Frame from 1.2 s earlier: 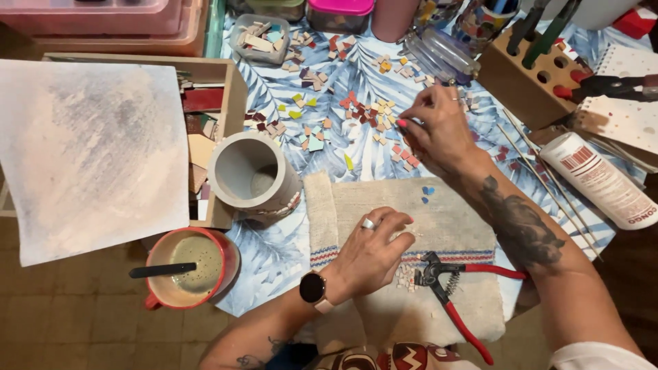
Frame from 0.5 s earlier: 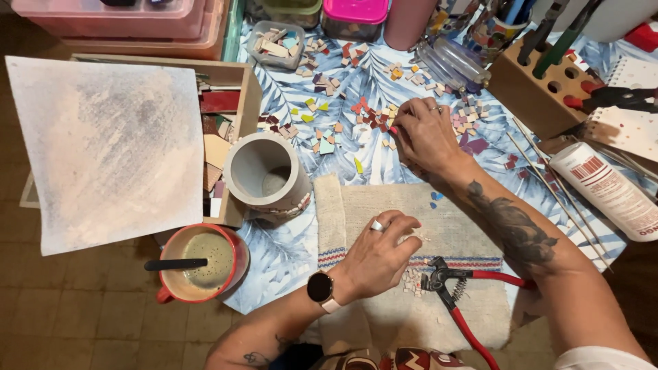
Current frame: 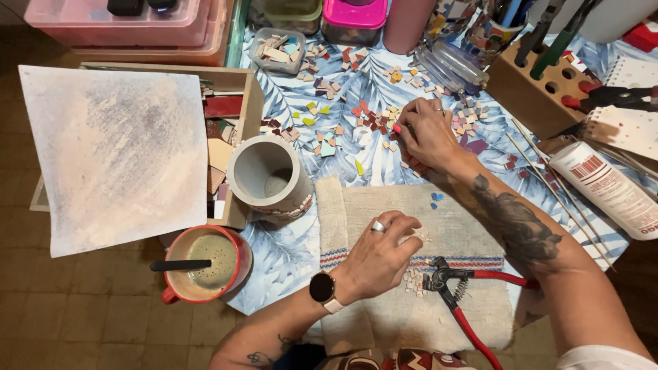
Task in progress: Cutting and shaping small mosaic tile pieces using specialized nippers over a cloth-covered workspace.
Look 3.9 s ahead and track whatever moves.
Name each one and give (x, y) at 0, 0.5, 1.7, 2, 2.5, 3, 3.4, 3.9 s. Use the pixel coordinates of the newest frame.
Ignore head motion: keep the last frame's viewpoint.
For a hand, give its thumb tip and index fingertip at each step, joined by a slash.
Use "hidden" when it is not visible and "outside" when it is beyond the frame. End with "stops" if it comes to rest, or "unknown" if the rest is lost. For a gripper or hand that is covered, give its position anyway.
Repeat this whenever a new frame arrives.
left hand: (408, 250)/(414, 248) (411, 254)/(415, 249) (410, 255)/(416, 251) (409, 254)/(419, 248) (407, 251)/(408, 253) (428, 247)/(411, 245) (426, 250)/(412, 243) (436, 253)/(423, 249)
right hand: (400, 129)/(403, 131) (396, 150)/(401, 144) (388, 145)/(392, 142) (394, 140)/(398, 138) (488, 153)/(476, 146) (515, 154)/(509, 145) (510, 155)/(508, 145) (498, 154)/(495, 147)

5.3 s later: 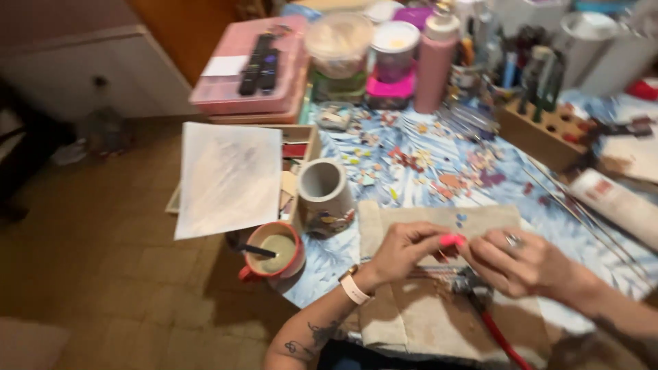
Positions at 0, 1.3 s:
red-handled tile nippers: (476, 292) (558, 266)
left hand: (451, 239)/(459, 239) (408, 250)/(408, 259)
right hand: (470, 255)/(466, 246) (575, 293)/(575, 289)

